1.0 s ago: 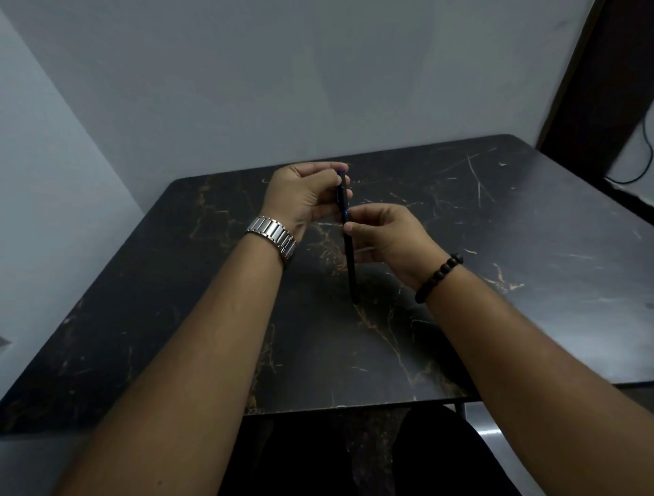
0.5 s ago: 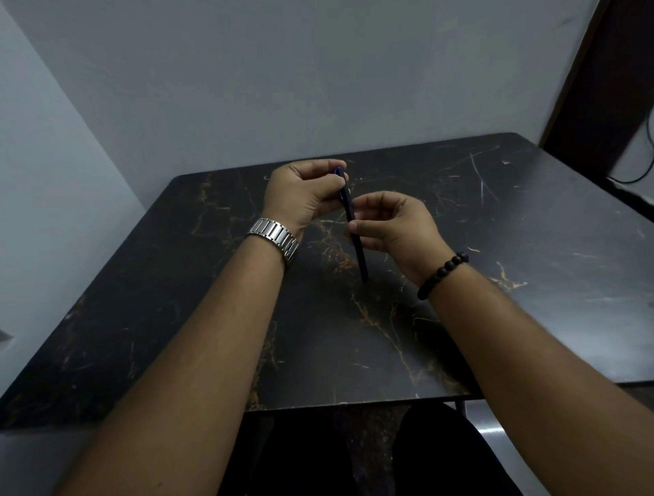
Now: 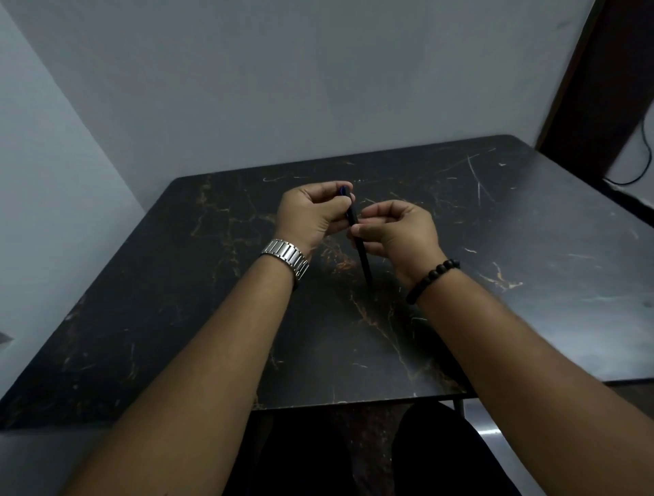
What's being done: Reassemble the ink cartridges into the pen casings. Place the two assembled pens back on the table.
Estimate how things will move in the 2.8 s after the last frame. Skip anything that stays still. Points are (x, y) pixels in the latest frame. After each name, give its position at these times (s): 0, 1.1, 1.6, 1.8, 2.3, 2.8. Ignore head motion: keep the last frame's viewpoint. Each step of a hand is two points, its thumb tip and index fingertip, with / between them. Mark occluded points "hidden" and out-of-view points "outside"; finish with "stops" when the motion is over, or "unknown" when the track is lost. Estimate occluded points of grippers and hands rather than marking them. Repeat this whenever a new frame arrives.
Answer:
dark pen with blue cap: (357, 236) (352, 231) (348, 235) (349, 236) (374, 233) (374, 236)
slim blue pen: hidden (262, 281) (264, 279) (274, 270) (346, 250) (347, 251)
left hand: (345, 205)/(348, 191) (278, 219)/(258, 227) (278, 275)/(262, 271) (286, 263)/(274, 264) (350, 239)/(346, 242) (349, 237)/(343, 242)
right hand: (355, 232)/(362, 217) (349, 228)/(350, 219) (343, 231)/(347, 222) (344, 230)/(347, 223) (372, 229)/(383, 233) (368, 218)/(392, 223)

